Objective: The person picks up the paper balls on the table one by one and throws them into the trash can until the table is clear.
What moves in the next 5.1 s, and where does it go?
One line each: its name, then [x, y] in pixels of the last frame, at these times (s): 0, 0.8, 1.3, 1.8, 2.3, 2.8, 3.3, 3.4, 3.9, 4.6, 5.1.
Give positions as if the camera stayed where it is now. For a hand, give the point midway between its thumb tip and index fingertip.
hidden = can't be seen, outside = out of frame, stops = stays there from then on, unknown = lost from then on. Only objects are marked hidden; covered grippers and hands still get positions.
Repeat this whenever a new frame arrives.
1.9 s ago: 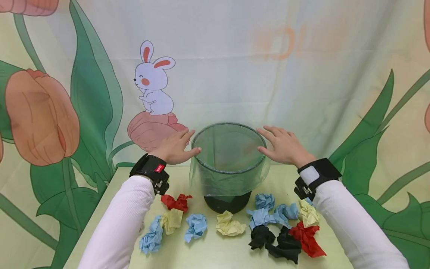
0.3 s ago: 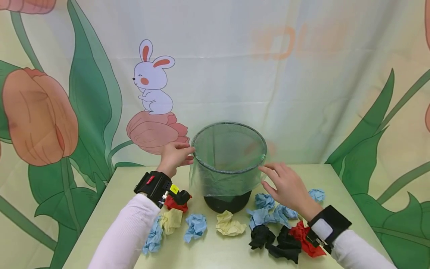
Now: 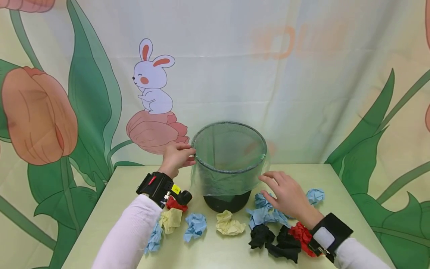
black crumpled paper ball: [261, 236] [261, 236] [261, 236] [256, 239] [254, 245] [253, 242] [252, 239] [251, 237] [243, 229] [230, 218] [226, 212]
right hand: [250, 179] [245, 206] [243, 218] [239, 228] [237, 233] [240, 233] [238, 231] [238, 230] [230, 221] [218, 214] [215, 209]

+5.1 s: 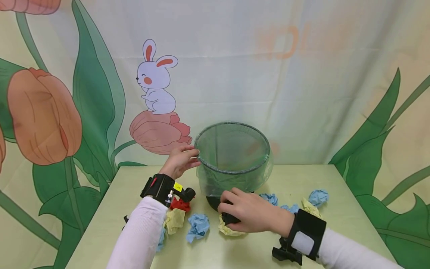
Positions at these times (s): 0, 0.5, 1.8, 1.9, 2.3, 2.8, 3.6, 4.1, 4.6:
black crumpled paper ball: [230, 213] [227, 200] [231, 156] [231, 152] [236, 143] [239, 138] [236, 150] hidden hidden
right hand: [218, 209] [216, 199] [219, 153] [219, 150] [224, 141] [227, 138] [226, 141] [225, 140] [226, 152]

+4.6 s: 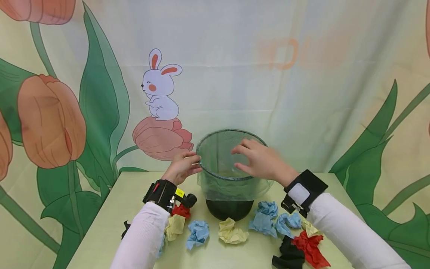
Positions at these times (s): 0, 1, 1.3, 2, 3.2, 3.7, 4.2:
black crumpled paper ball: [290, 255] [290, 255] [290, 255] [290, 255] [282, 260] [279, 259] [277, 253]
right hand: [227, 157] [236, 187] [239, 193] [244, 217] [260, 245] [258, 249] [259, 242]

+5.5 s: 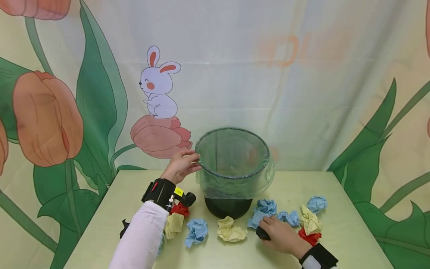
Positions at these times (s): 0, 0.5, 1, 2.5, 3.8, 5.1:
black crumpled paper ball: [263, 232] [252, 225] [243, 219] [225, 182] [237, 139] [235, 172]
right hand: [251, 223] [241, 217] [233, 213] [218, 179] [227, 142] [228, 143]

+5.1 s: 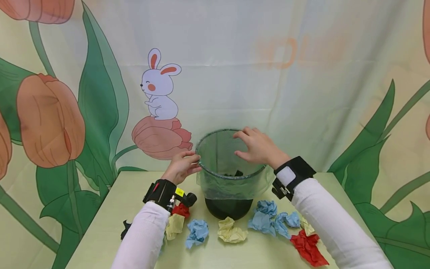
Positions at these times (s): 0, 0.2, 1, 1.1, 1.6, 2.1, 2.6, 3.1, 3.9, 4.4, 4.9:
red crumpled paper ball: [308, 247] [308, 247] [308, 247] [308, 247] [308, 247] [308, 247] [308, 247] [308, 247] [301, 241] [308, 241] [308, 245]
right hand: [228, 144] [227, 144] [230, 158] [230, 161] [233, 180] [238, 203] [248, 214] [264, 223] [278, 229] [282, 231] [283, 236]

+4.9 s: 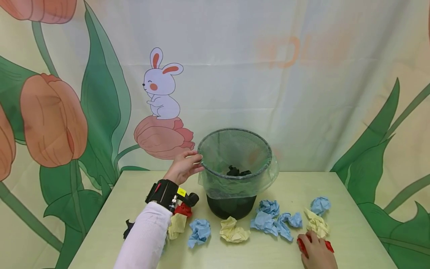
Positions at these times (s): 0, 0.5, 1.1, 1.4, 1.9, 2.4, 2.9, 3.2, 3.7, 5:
red crumpled paper ball: [312, 245] [308, 248] [298, 241] [295, 236] [295, 223] [293, 204] [292, 190] [291, 182] [290, 162] [256, 139]
right hand: [285, 235] [284, 236] [277, 230] [275, 226] [276, 214] [274, 194] [274, 180] [273, 173] [271, 157] [242, 135]

